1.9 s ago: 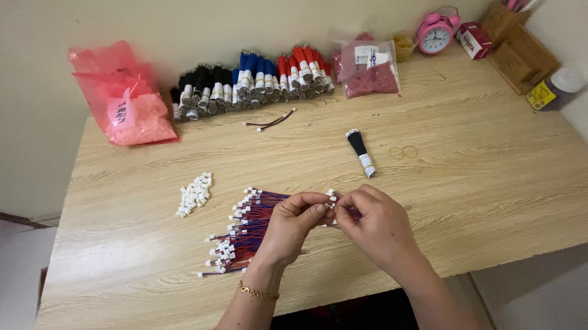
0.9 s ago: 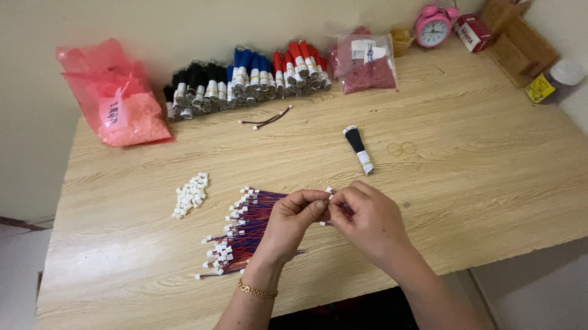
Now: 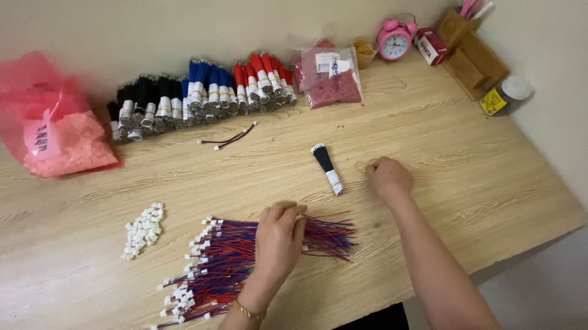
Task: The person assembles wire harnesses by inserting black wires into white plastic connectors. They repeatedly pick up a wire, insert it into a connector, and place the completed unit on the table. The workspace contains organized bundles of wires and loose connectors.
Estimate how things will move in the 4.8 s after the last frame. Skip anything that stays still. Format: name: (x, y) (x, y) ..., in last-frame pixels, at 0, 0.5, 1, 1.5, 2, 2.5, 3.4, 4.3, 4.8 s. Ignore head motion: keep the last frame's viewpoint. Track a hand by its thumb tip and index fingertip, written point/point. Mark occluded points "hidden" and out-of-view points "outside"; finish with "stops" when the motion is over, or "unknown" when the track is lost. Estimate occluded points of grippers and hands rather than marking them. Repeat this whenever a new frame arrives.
black wire bundle: (326, 168) (333, 178) (341, 173) (319, 239) (300, 259) (282, 240) (274, 244) (278, 259) (280, 244)
white paper wrapper: (334, 181) (337, 184) (356, 160) (331, 216) (311, 238) (287, 230) (277, 230) (281, 251) (282, 235)
yellow rubber band: (362, 167) (434, 169) (434, 185) stops
yellow rubber band: (373, 163) (442, 163) (442, 173) stops
yellow rubber band: (335, 184) (338, 186) (358, 157) (332, 212) (313, 231) (302, 245) (298, 237) (296, 235) (289, 247)
left hand: (303, 217)/(304, 207) (331, 170)/(335, 167) (348, 186)/(345, 173) (325, 254)/(333, 212) (306, 274)/(318, 234) (286, 247)/(288, 239) (274, 243)/(295, 236) (279, 267)/(286, 279) (281, 246)/(284, 254)
right hand: (371, 167)/(375, 173) (440, 168)/(445, 170) (389, 176)/(386, 170) (343, 217)/(345, 211) (328, 236)/(328, 232) (320, 256)/(324, 261) (316, 244)/(319, 240) (312, 226)/(307, 230) (296, 255)/(295, 250)

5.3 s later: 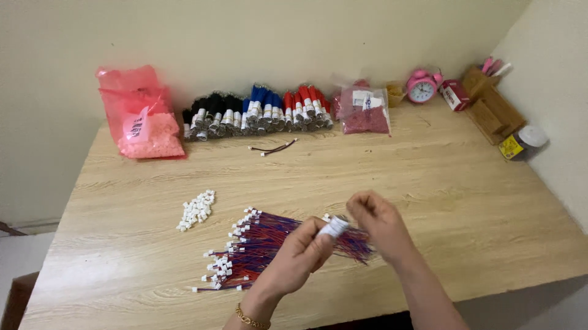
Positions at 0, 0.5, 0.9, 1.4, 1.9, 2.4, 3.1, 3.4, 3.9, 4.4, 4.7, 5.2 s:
black wire bundle: (327, 232) (317, 216) (353, 242) (355, 242) (356, 250) (362, 253) (375, 276) (375, 292) (403, 252) (424, 222) (424, 220) (416, 222)
white paper wrapper: (334, 227) (321, 209) (350, 240) (353, 233) (361, 239) (362, 244) (451, 257) hidden hidden hidden hidden hidden
yellow rubber band: (345, 215) (366, 229) (415, 203) (451, 175) stops
small bunch of red-blue wired connectors: (352, 243) (352, 243) (352, 243) (352, 243) (352, 243) (352, 243) (352, 243) (352, 243) (352, 243) (360, 231) (357, 226) (360, 251)
left hand: (331, 235)/(330, 243) (319, 217)/(320, 227) (344, 250)/(348, 257) (359, 256)/(352, 222) (361, 261)/(351, 242) (355, 261)/(364, 274) (366, 295)/(354, 294) (367, 311)/(352, 301) (365, 319)/(346, 300) (346, 249)/(352, 224) (343, 238)/(348, 226) (343, 261)/(348, 243)
right hand: (350, 205)/(351, 211) (354, 222)/(352, 221) (412, 203)/(411, 205) (429, 214)/(430, 213) (353, 242)/(358, 239) (372, 242)/(365, 246) (446, 244)/(451, 239) outside/(461, 296) (351, 321)/(344, 303) (432, 235)/(430, 226) (422, 235)/(431, 218) (415, 226)/(417, 224)

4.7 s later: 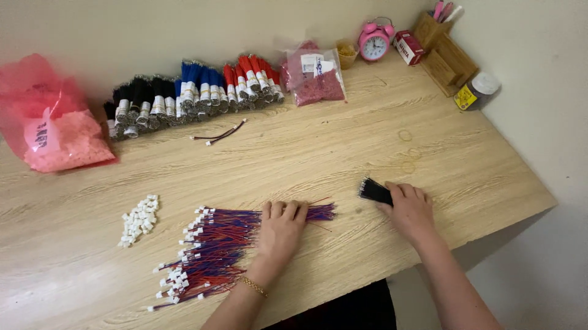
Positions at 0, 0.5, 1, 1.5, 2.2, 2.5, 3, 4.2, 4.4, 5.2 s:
black wire bundle: (379, 192) (371, 195) (379, 205) stops
small bunch of red-blue wired connectors: (310, 213) (313, 241) (310, 245) (287, 262) stops
few black wires: hidden hidden (381, 175) (395, 181) (320, 235) (306, 234) (301, 241) (296, 236) (313, 206) (307, 223)
wire harness with white connector: hidden hidden hidden (304, 228) (296, 232) (280, 234) (279, 241) (284, 234) (295, 217) (302, 204)
left hand: (302, 222)/(306, 208) (302, 249)/(306, 229) (290, 240)/(286, 237) (293, 241)/(288, 239) (287, 241)/(286, 235) (269, 231)/(274, 228) (268, 232)/(274, 234) (281, 231)/(285, 232) (278, 212)/(282, 212) (281, 234)/(279, 229)
right hand: (381, 203)/(388, 184) (373, 195)/(375, 192) (386, 178)/(384, 174) (386, 182)/(388, 177) (307, 235)/(304, 234) (295, 238)/(295, 236) (290, 244)/(289, 241) (284, 237)/(287, 234) (305, 213)/(307, 208) (302, 231)/(301, 230)

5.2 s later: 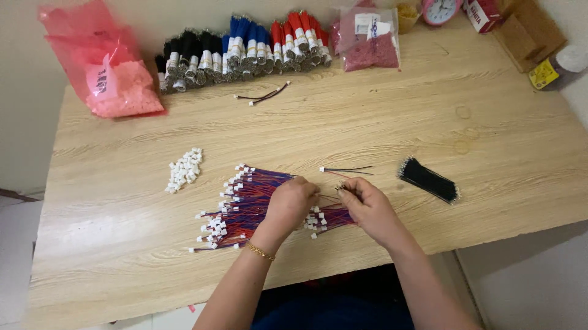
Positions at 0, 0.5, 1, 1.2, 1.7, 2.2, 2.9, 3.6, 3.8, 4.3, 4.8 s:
few black wires: (347, 190) (344, 194) (345, 196) (343, 198) (343, 199) (343, 198) (384, 176) (346, 195) stops
wire harness with white connector: (327, 196) (327, 195) (327, 198) (324, 197) (324, 197) (330, 196) (344, 178) stops
left hand: (318, 199)/(315, 194) (329, 204)/(327, 189) (315, 196)/(323, 187) (316, 196)/(320, 182) (316, 197)/(319, 182) (325, 199)/(327, 191) (319, 198)/(325, 188) (322, 201)/(323, 185) (319, 201)/(319, 190) stops
right hand: (342, 197)/(341, 196) (332, 198)/(332, 197) (330, 198)/(332, 195) (328, 200)/(330, 199) (332, 201)/(335, 204) (333, 200)/(336, 200) (375, 178)/(376, 172) (331, 200)/(337, 199) (332, 201)/(337, 201) (330, 202)/(333, 203) (332, 201)/(339, 203)

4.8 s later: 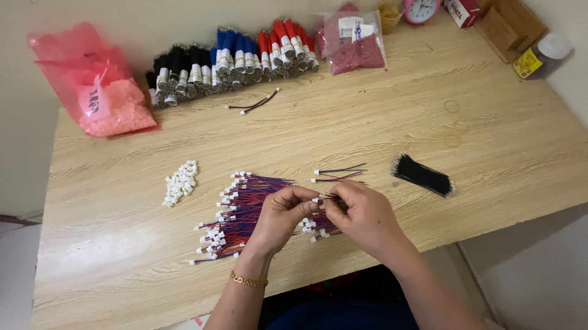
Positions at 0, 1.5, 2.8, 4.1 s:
few black wires: (337, 200) (381, 154) (341, 199) (338, 198)
wire harness with white connector: (322, 201) (337, 173) stops
left hand: (318, 204)/(317, 193) (318, 183)/(319, 169) (321, 203)/(323, 199) (316, 202)/(319, 192)
right hand: (326, 203)/(333, 204) (376, 154)/(380, 154) (330, 204)/(328, 201) (327, 201)/(332, 200)

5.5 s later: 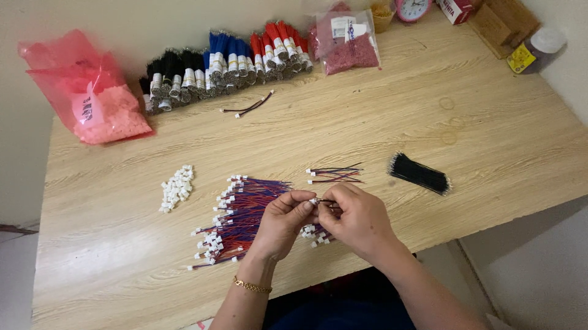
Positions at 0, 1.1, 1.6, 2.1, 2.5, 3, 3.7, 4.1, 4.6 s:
few black wires: (331, 204) (335, 200) (335, 200) (333, 201) (333, 192) (372, 166) (338, 197) (334, 199) (333, 196)
wire harness with white connector: (318, 203) (319, 205) (319, 206) (320, 202) (322, 195) (333, 178) stops
left hand: (311, 203)/(314, 196) (310, 204)/(315, 196) (309, 206)/(314, 197) (315, 207)/(318, 199) (320, 198)/(322, 191) (315, 197)/(319, 184) (317, 217)/(318, 209) (323, 207)/(322, 198) (317, 203)/(317, 198)
right hand: (322, 205)/(327, 204) (326, 202)/(331, 203) (325, 202)/(331, 203) (322, 205)/(327, 203) (327, 197)/(328, 193) (369, 167)/(370, 165) (337, 201)/(332, 198) (332, 203)/(329, 200) (327, 204)/(326, 203)

